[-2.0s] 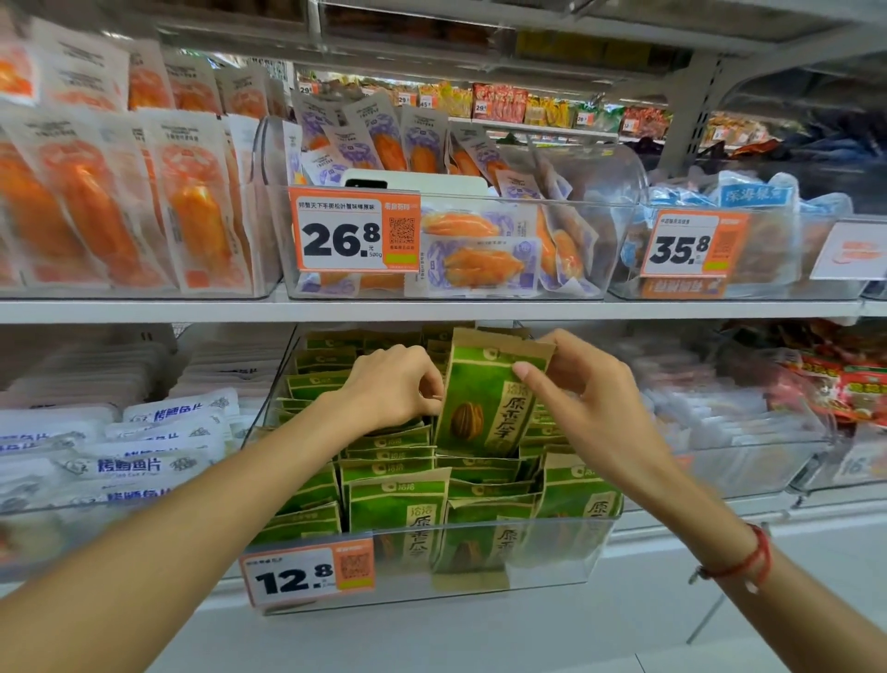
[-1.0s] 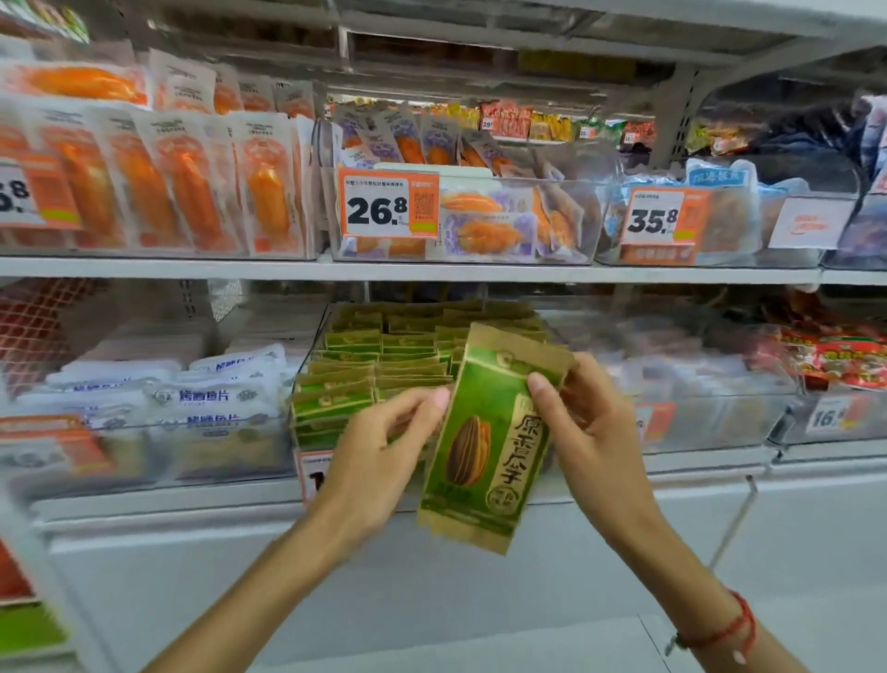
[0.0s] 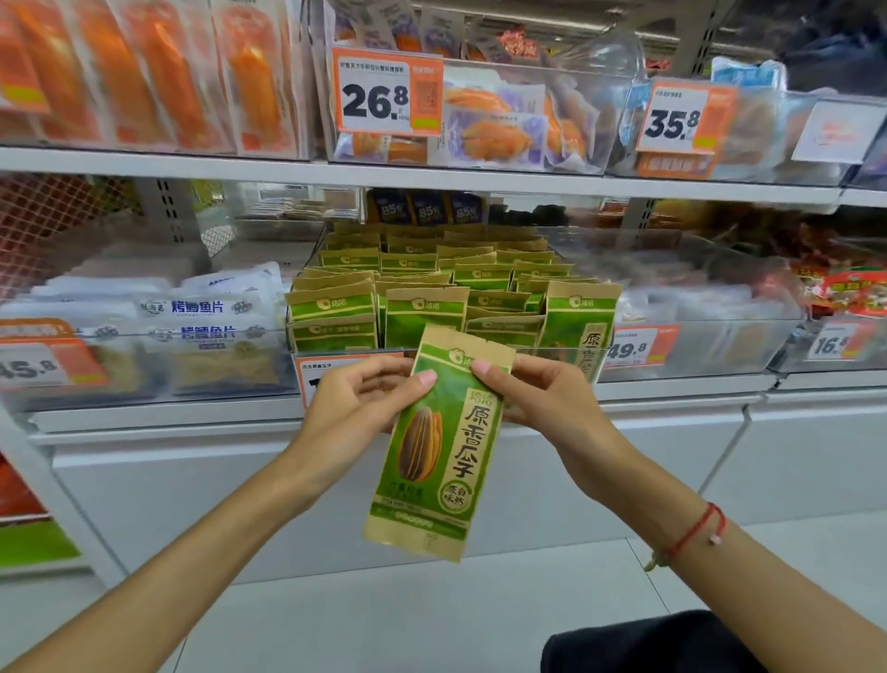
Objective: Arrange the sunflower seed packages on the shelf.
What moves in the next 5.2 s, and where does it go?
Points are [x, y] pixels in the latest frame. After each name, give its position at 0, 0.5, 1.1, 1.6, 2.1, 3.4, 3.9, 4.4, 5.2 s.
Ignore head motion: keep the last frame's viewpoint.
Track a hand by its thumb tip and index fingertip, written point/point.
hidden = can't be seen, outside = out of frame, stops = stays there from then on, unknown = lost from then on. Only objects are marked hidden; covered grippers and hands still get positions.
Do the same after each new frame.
green sunflower seed packet: [438, 443] [461, 426] [428, 382] [430, 404] [449, 431] [446, 412] [438, 389] [460, 373] [483, 395]
left hand: [432, 375]/[435, 364] [430, 375]/[430, 359] [393, 360]/[393, 350] [397, 366]/[404, 359] [431, 400]/[416, 371] [449, 397]/[425, 349] [451, 370]/[420, 350] [433, 364]/[412, 341] [485, 409]/[483, 385]
right hand: [475, 366]/[464, 368] [478, 358]/[476, 368] [442, 423]/[451, 391] [456, 397]/[456, 371] [444, 400]/[457, 378] [460, 425]/[452, 383] [461, 413]/[448, 384] [482, 376]/[484, 347] [504, 351]/[469, 366]

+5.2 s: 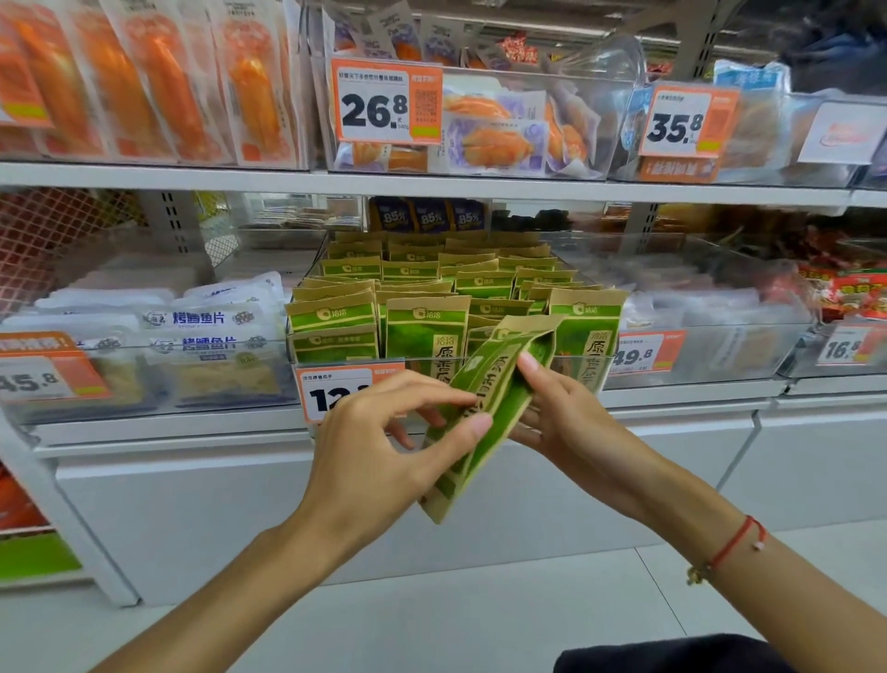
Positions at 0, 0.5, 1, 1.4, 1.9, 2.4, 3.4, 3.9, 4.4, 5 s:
green sunflower seed packet: [485, 407] [498, 395] [508, 308] [539, 165] [591, 118] [537, 178] [482, 290] stops
left hand: [487, 423]/[486, 396] [501, 457]/[486, 386] [483, 365]/[473, 318] [508, 237]/[508, 196] [481, 278]/[485, 271] [472, 280]/[470, 281] [473, 260]/[473, 263] [466, 259]/[465, 262] [454, 246]/[451, 251] [482, 277]/[474, 267]
right hand: [506, 361]/[472, 376] [488, 393]/[516, 345] [510, 331]/[532, 274] [565, 182]/[565, 148] [620, 151]/[631, 126] [569, 191]/[571, 180] [478, 293]/[467, 281] [493, 271]/[484, 273] [483, 262]/[490, 260] [500, 284]/[497, 282]

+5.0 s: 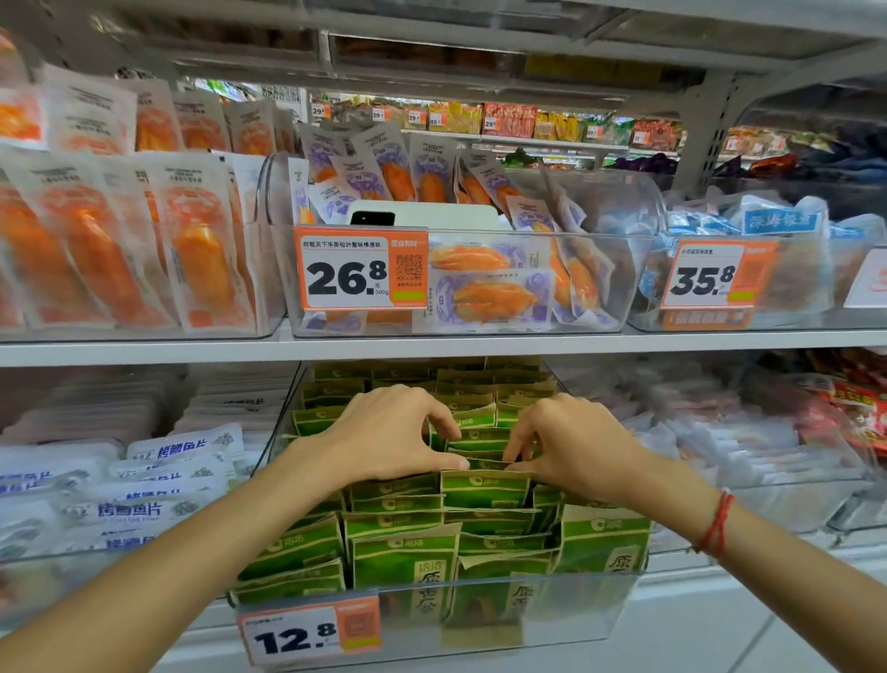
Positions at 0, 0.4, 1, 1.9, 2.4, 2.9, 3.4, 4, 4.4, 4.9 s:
green sunflower seed packet: hidden hidden hidden [488, 449] [488, 451] [507, 424] [497, 466] [511, 432] [569, 457] outside
left hand: [478, 457]/[469, 430] [453, 433]/[468, 412] [449, 401]/[448, 399] [444, 423]/[455, 423] [479, 468]/[461, 423] [481, 473]/[455, 427] [477, 480]/[456, 433] [474, 468]/[462, 444] [444, 454]/[465, 400] outside/[445, 640]
right hand: [499, 458]/[496, 449] [501, 433]/[504, 424] [509, 458]/[513, 451] [522, 447]/[489, 434] [493, 454]/[489, 444] [504, 410]/[516, 413] [490, 470]/[490, 452] [516, 425]/[520, 417] [594, 425]/[603, 384] [482, 635]/[473, 599]

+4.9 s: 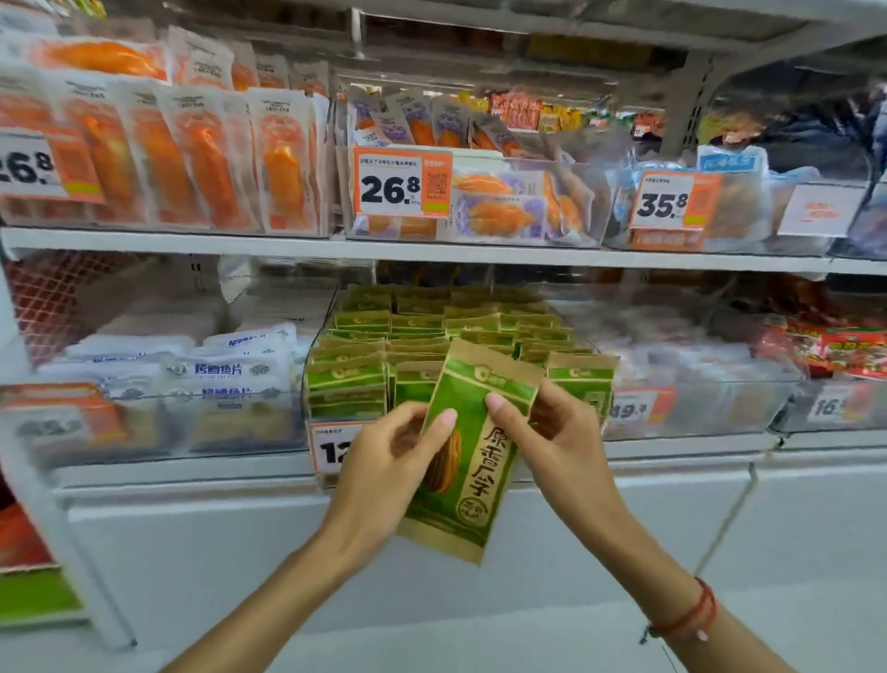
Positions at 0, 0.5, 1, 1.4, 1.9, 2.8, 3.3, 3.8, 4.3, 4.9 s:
green sunflower seed packet: [468, 451] [444, 511] [441, 486] [425, 453] [431, 484] [455, 509] [446, 476] [440, 467] [438, 459] [463, 459]
left hand: [452, 414]/[464, 416] [432, 471]/[443, 469] [427, 453]/[434, 447] [401, 431]/[407, 422] [419, 457]/[423, 437] [478, 523]/[464, 473] [452, 494]/[442, 447] [456, 482]/[441, 435] [434, 469]/[415, 438] [427, 443]/[424, 421]
right hand: [490, 397]/[483, 382] [482, 424]/[478, 440] [481, 435]/[473, 442] [452, 500]/[452, 459] [454, 476]/[452, 461] [481, 443]/[464, 440] [469, 491]/[457, 455] [462, 480]/[457, 462] [483, 457]/[466, 445] [496, 435]/[483, 436]

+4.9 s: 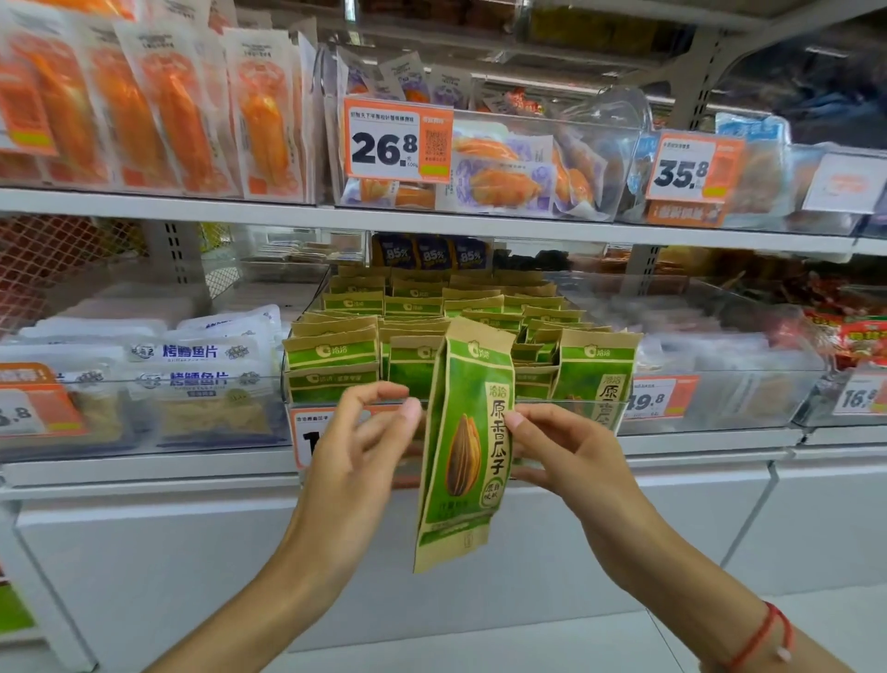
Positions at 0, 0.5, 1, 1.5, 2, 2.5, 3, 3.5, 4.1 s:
green sunflower seed packet: [467, 444] [445, 457] [451, 484] [447, 490] [441, 450] [445, 383] [476, 190] [482, 240] [493, 310]
left hand: [426, 418]/[422, 397] [449, 438]/[488, 433] [483, 475]/[446, 429] [476, 483]/[438, 439] [466, 464]/[435, 419] [468, 423]/[454, 384] [466, 234]/[473, 197] [450, 250]/[457, 219] [478, 302]/[489, 285]
right hand: [505, 416]/[490, 418] [473, 434]/[468, 418] [486, 420]/[459, 414] [489, 433]/[457, 430] [465, 506]/[444, 439] [447, 467]/[469, 353] [522, 227]/[538, 168] [507, 252]/[499, 232] [496, 302]/[496, 300]

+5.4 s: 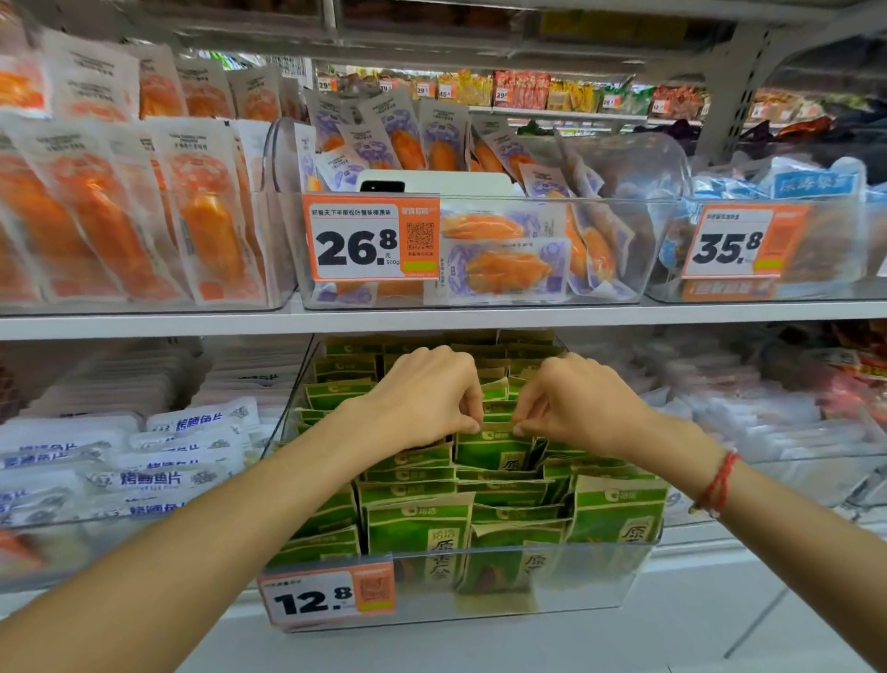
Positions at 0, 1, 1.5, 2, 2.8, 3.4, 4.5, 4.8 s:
green sunflower seed packet: hidden hidden hidden [499, 419] [528, 405] [528, 389] outside outside
left hand: [486, 420]/[485, 416] [483, 429]/[482, 383] [489, 430]/[478, 381] [497, 426]/[473, 382] [493, 429]/[479, 373] [492, 415]/[487, 352] outside/[443, 634] outside/[438, 654]
right hand: [507, 425]/[508, 423] [494, 410]/[491, 405] [501, 400]/[507, 402] [511, 399]/[523, 402] [545, 398]/[546, 392] [542, 393]/[542, 370] [502, 591]/[492, 607] [485, 619]/[477, 616]

